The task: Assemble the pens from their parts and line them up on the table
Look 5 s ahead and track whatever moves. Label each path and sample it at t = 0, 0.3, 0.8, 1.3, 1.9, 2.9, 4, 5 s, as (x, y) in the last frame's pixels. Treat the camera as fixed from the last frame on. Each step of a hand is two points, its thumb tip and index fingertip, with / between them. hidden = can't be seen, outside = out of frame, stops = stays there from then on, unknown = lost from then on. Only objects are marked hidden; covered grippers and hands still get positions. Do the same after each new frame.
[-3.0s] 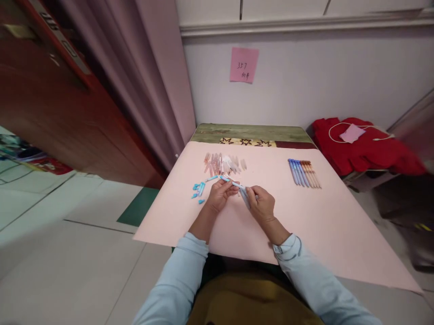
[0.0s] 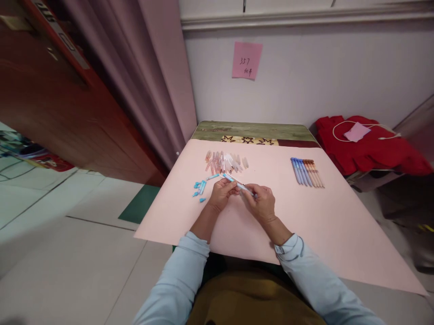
turquoise pen cap: (203, 200) (203, 200) (203, 200) (204, 201) (223, 178) (225, 180) stops
left hand: (237, 183)/(237, 183) (239, 184)/(238, 184) (211, 193)/(210, 194) (205, 201)/(205, 199) (223, 175)/(223, 175) (220, 177)/(220, 174) (222, 178)/(222, 174) (221, 177)/(221, 179)

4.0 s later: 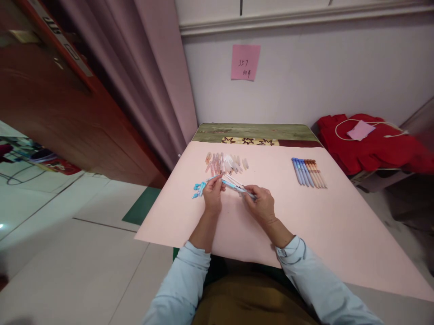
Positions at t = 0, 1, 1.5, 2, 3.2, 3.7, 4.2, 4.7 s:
light blue pen barrel: (240, 190) (238, 190) (238, 190) (244, 180) (295, 167) (294, 167) (296, 171) (296, 171)
turquoise pen cap: (225, 183) (225, 182) (225, 182) (235, 168) (291, 158) stops
left hand: (221, 180)/(221, 176) (220, 178)/(220, 180) (221, 178)/(220, 181) (214, 176)/(221, 180) (220, 176)/(222, 178) (220, 176)/(223, 178) (220, 177)/(223, 179) (234, 185)/(234, 184)
right hand: (245, 193)/(245, 189) (244, 193)/(244, 192) (243, 194)/(244, 194) (250, 189)/(250, 189) (297, 173)/(297, 174) (293, 170)/(297, 171) (257, 186)/(257, 190) (254, 190)/(256, 193)

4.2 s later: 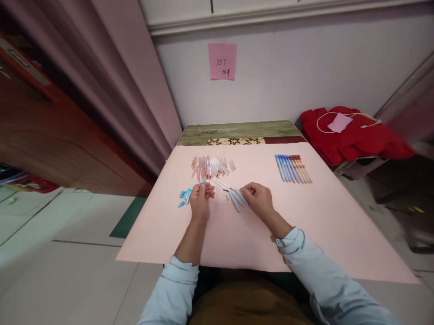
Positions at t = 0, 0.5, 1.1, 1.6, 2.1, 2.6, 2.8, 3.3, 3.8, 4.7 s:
small metal pen spring: (227, 198) (227, 198) hidden hidden (226, 193) (231, 191) stops
left hand: (205, 184)/(208, 185) (219, 191)/(220, 189) (229, 200)/(231, 199) (228, 198)/(230, 199) (224, 196)/(228, 193) (234, 194)/(229, 189) (234, 195)/(230, 190) (236, 196)/(234, 195) stops
right hand: (243, 189)/(244, 193) (242, 193)/(244, 197) (243, 191)/(244, 196) (243, 192)/(244, 197) (243, 189)/(243, 192) (234, 195)/(233, 193) (235, 194)/(234, 195) (237, 192)/(235, 192) (236, 194)/(236, 194) (236, 194)/(237, 196)

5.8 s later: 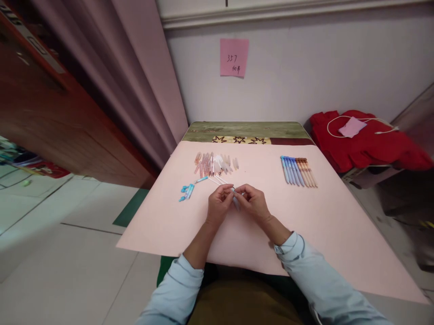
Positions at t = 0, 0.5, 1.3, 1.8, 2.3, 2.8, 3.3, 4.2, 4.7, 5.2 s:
left hand: (234, 194)/(233, 187) (234, 194)/(235, 192) (238, 195)/(232, 196) (237, 195)/(232, 198) (238, 196)/(236, 189) (238, 196)/(234, 199) stops

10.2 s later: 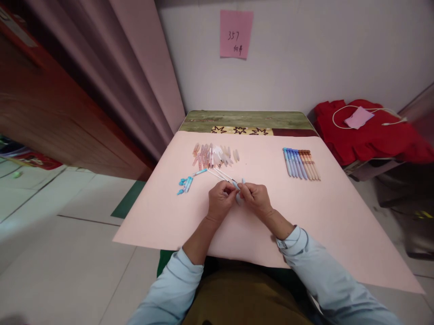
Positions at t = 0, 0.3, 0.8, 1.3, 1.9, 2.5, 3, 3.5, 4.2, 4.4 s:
left hand: (238, 190)/(235, 192) (239, 188)/(236, 190) (237, 189)/(240, 185) (240, 190)/(236, 191) (240, 190)/(236, 192) (239, 188)/(237, 190) (237, 186)/(236, 189) (236, 186)/(235, 188) stops

